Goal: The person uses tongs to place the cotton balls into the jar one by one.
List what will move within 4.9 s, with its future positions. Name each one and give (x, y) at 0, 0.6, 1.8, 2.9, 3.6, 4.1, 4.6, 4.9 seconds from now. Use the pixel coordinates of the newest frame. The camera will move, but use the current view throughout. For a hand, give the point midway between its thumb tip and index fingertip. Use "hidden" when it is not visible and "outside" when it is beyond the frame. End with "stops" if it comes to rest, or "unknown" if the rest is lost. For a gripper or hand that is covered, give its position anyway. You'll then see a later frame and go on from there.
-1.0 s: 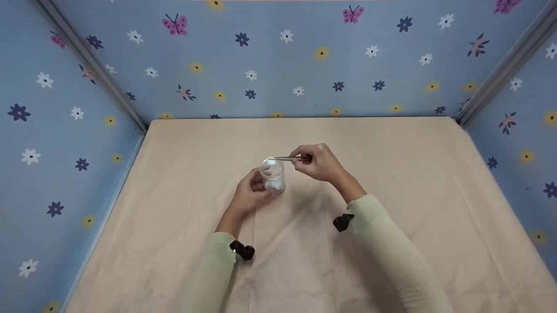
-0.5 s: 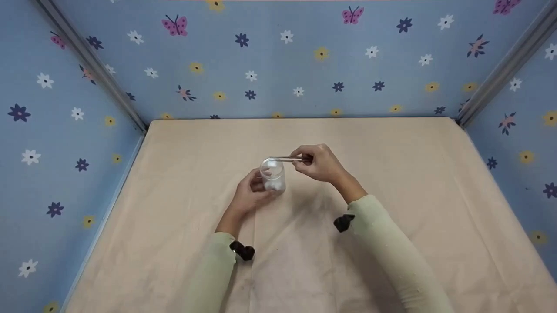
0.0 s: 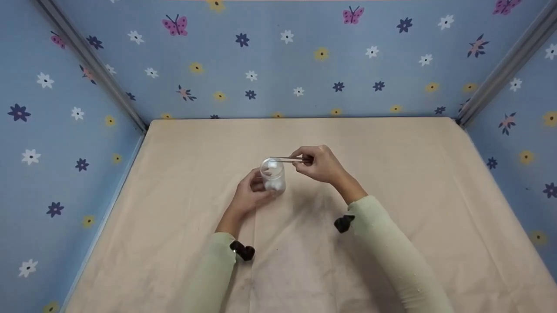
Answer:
metal tweezers: (292, 160) (299, 162) (325, 162) (349, 158) (354, 160) (353, 166) (350, 177) (349, 182)
right hand: (287, 158) (295, 159) (320, 160) (345, 157) (345, 158) (343, 160) (341, 172) (340, 174)

